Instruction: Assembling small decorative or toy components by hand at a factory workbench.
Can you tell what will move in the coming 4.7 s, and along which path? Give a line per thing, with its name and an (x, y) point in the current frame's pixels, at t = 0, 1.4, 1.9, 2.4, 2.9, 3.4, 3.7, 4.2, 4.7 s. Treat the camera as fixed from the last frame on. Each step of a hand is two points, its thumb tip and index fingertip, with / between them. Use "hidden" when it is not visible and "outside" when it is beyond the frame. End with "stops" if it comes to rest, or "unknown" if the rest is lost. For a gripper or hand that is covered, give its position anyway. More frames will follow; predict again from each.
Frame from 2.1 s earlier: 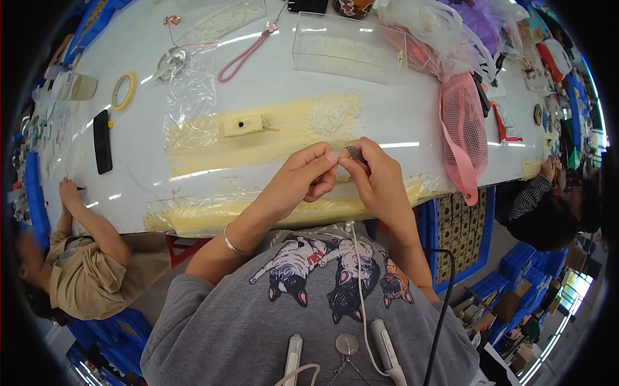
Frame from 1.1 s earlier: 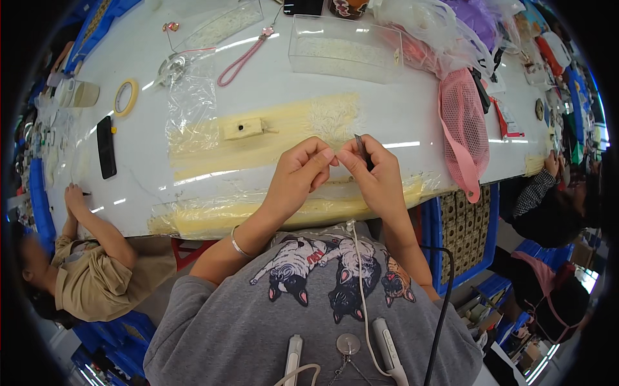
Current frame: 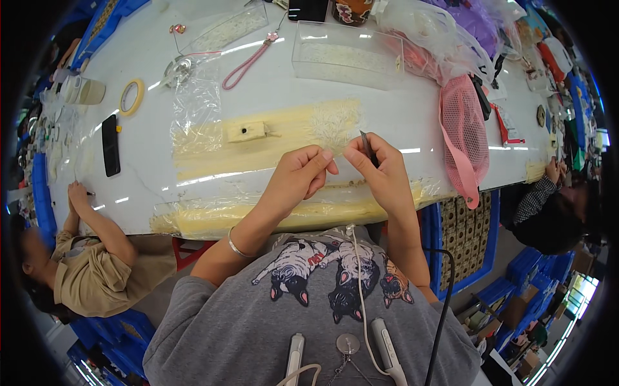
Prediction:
small dark metal blade: (369, 150) (380, 170) (363, 174) (359, 177) (358, 178) (355, 179) (354, 182) (360, 182) (356, 186)
tiny white plastic piece: hidden (349, 168) (349, 176) (349, 181) (350, 183) (347, 185) stops
left hand: (328, 152)/(333, 170) (343, 159)/(338, 169) (342, 160)/(336, 178) (346, 168)/(341, 183) (348, 171)/(342, 185) stops
right hand: (349, 150)/(354, 155) (356, 168)/(355, 163) (342, 185)/(351, 175) (341, 189)/(349, 181) (340, 190)/(358, 183) (338, 191)/(357, 187) (337, 190)/(358, 189) (338, 194)/(353, 187) (339, 195)/(354, 191)

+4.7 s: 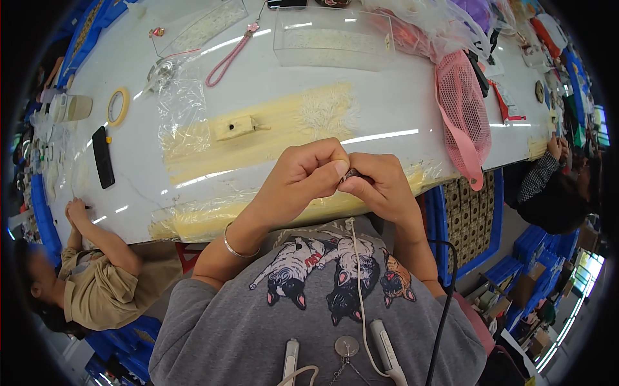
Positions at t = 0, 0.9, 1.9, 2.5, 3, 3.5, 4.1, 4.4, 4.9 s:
small dark metal blade: (353, 175) (380, 176) (349, 141) (335, 135) (364, 147) (372, 159) (356, 171) (355, 174) (353, 175)
tiny white plastic piece: hidden hidden hidden hidden (332, 154) (335, 159) (344, 178) (347, 181) (346, 183)
left hand: (342, 164)/(336, 180) (339, 167)/(332, 179) (277, 140)/(264, 153) (304, 146)/(305, 164) (321, 144)/(326, 160) (325, 152)/(329, 161) (334, 169)/(334, 178) (338, 175)/(338, 184) (341, 177)/(340, 185)
right hand: (335, 186)/(351, 180) (341, 184)/(350, 175) (340, 148)/(345, 138) (324, 151)/(333, 143) (338, 157)/(340, 152) (343, 158)/(344, 154) (338, 184)/(345, 176) (338, 186)/(346, 180) (338, 188)/(351, 182)

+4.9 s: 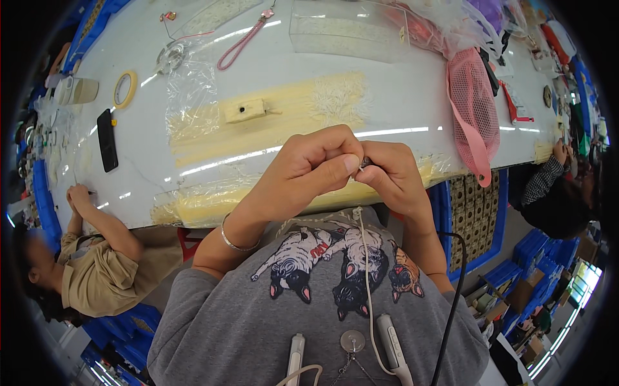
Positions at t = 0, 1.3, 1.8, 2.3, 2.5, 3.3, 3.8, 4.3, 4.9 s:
small dark metal blade: (365, 162) (373, 169) (367, 131) (355, 125) (368, 136) (377, 148) (357, 158) stops
tiny white plastic piece: hidden hidden hidden hidden (343, 141) (340, 143) (349, 162) stops
left hand: (354, 161)/(353, 170) (362, 167)/(357, 177) (297, 138)/(288, 148) (313, 130)/(305, 148) (335, 137)/(328, 154) (332, 133)/(328, 154) (341, 146)/(336, 168) (346, 147)/(337, 170) (347, 145)/(339, 168)
right hand: (350, 174)/(362, 170) (354, 186)/(367, 176) (353, 139)/(364, 135) (351, 130)/(360, 127) (347, 138)/(350, 140) (349, 147)/(351, 142) (341, 171)/(357, 164) stops

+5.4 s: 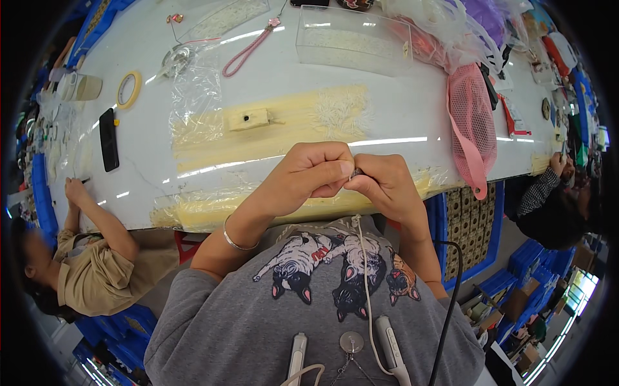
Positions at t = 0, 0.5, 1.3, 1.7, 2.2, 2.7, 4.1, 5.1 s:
small dark metal blade: (357, 173) (360, 175) (360, 175) (359, 175) (360, 174) (358, 175) (364, 132) hidden
right hand: (341, 184)/(363, 180) (340, 189)/(357, 182) (339, 190)/(355, 179) (338, 189)/(355, 178) (339, 186)/(356, 177) (341, 188)/(358, 181) (361, 140)/(370, 134) (347, 139)/(349, 140)

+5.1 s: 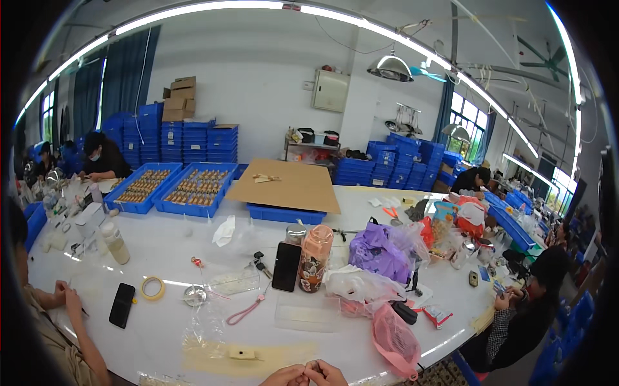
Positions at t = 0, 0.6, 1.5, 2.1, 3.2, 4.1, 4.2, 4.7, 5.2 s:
small dark metal blade: hidden (329, 361) (314, 339) (311, 343) (306, 351) (323, 365) (316, 368) (305, 365) (309, 367)
tiny white plastic piece: hidden (307, 355) (304, 341) (302, 345) (296, 353) hidden hidden hidden hidden
left hand: (302, 367)/(308, 376) (303, 353)/(305, 361) (300, 334)/(300, 341) (297, 339)/(299, 346) (294, 347)/(293, 355) (266, 360)/(258, 364) (266, 366)/(257, 369) (282, 371)/(276, 375) (295, 369)/(294, 377)
right hand: (307, 369)/(308, 371) (310, 357)/(312, 357) (301, 345)/(307, 343) (296, 350)/(305, 349) (290, 359)/(302, 358) (315, 369)/(317, 365) (309, 373)/(312, 370) (304, 370)/(308, 366) (303, 371)/(307, 367)

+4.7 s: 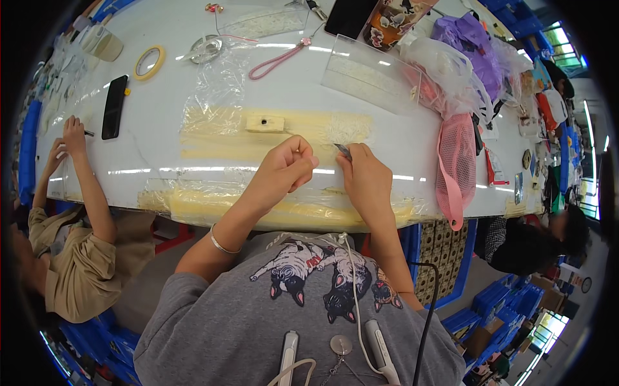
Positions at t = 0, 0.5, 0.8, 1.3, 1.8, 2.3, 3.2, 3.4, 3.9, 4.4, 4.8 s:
small dark metal blade: (344, 152) (355, 161) (369, 164) (348, 180) (344, 182) (350, 190) (354, 198) (369, 190) (351, 155) (346, 147) (346, 161)
tiny white plastic piece: hidden (339, 161) (344, 166) (343, 183) (337, 186) (338, 194) (341, 200) hidden hidden hidden hidden
left hand: (317, 159)/(307, 163) (336, 159)/(331, 171) (336, 162)/(332, 175) (339, 174)/(335, 188) (334, 176)/(329, 189) (337, 182)/(328, 195) (342, 189)/(332, 201) (334, 182)/(323, 195) (304, 163)/(294, 170) (313, 165)/(305, 173) (315, 164)/(308, 175)
right hand: (342, 159)/(349, 154) (345, 164)/(353, 158) (362, 167)/(356, 164) (339, 187)/(345, 186) (332, 189)/(344, 188) (333, 203)/(346, 199) (335, 212)/(343, 206) (343, 208)/(354, 205) (341, 165)/(349, 165) (338, 158)/(347, 157) (343, 167)/(350, 164)

